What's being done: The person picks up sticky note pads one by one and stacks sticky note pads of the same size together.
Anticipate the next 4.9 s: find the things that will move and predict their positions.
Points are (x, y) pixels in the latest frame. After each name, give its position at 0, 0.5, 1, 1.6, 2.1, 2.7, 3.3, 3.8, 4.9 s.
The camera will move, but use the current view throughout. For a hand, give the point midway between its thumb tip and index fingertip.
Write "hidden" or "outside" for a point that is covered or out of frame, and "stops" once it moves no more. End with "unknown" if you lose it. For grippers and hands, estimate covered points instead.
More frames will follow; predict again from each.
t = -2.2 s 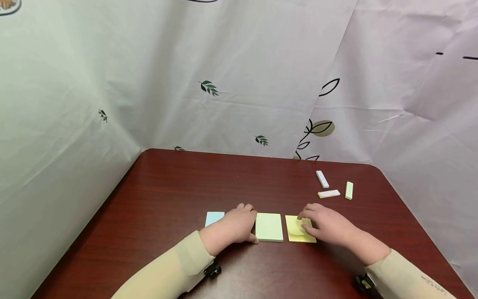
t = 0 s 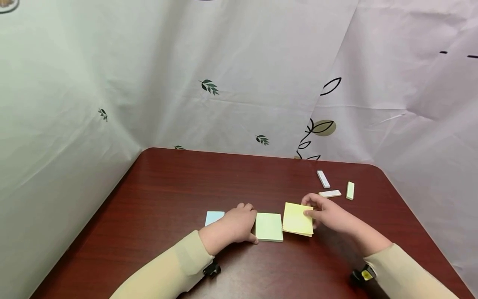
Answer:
yellow square sticky note pad: (298, 219) (280, 220) (275, 223) (273, 224) stops
left hand: (253, 232) (254, 231) (255, 232) (254, 233) (254, 233) (254, 231) (254, 232) (254, 231) (247, 210)
right hand: (301, 212) (283, 214) (275, 219) (273, 221) (271, 222) (270, 223) (269, 223) (269, 222) (282, 208)

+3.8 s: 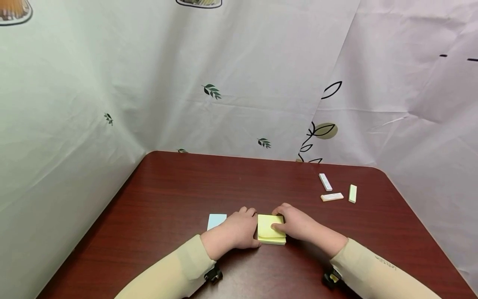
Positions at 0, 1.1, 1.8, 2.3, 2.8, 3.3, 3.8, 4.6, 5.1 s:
narrow yellow sticky note pad: (332, 197) (332, 197) (332, 197) (332, 197) (332, 197) (331, 197) (331, 197) (328, 207) (319, 225)
left hand: (256, 234) (248, 213) (224, 209) (222, 213) (221, 215) unknown
right hand: (271, 225) (283, 211) (316, 211) (317, 211) (328, 202) (333, 200) (333, 200) (331, 210) (321, 225)

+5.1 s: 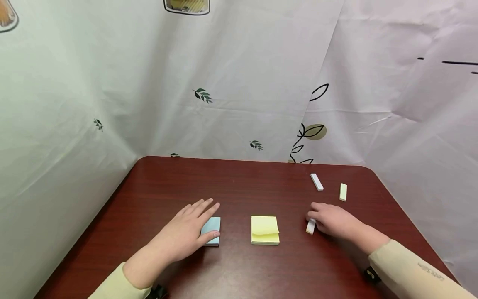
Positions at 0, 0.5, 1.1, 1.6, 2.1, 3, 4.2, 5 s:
right hand: (313, 224) (309, 230) (310, 219) (306, 223) (307, 223) (307, 220) (302, 224) (299, 224)

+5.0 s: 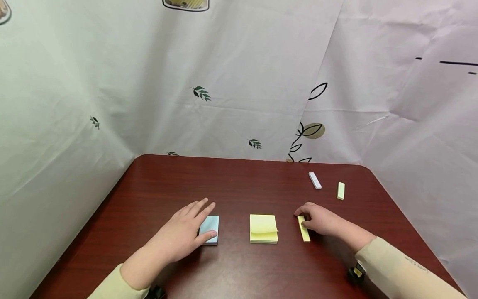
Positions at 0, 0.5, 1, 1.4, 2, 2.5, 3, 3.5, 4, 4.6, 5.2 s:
right hand: (297, 223) (298, 220) (304, 237) (306, 241) (305, 240) (304, 238) (310, 220) (336, 218) (335, 220) (330, 221) unknown

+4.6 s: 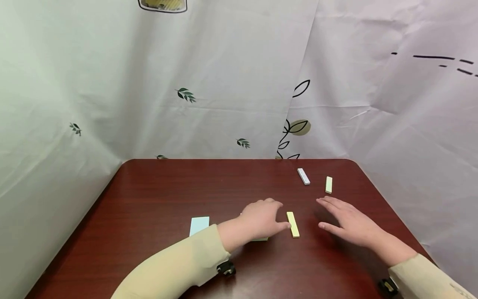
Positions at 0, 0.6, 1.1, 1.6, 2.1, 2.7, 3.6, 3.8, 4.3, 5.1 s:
left hand: (282, 219) (290, 230) (288, 231) stops

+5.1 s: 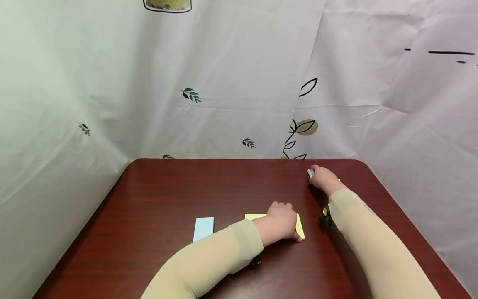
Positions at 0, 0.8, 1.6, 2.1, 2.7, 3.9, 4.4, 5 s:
narrow pale blue sticky note pad: (313, 176) (316, 198) (319, 223) (319, 226) (319, 226) (323, 227) (322, 226) (316, 224)
right hand: (311, 174) (313, 197) (319, 223) (316, 225) (312, 222) (318, 227) (315, 220) (310, 221)

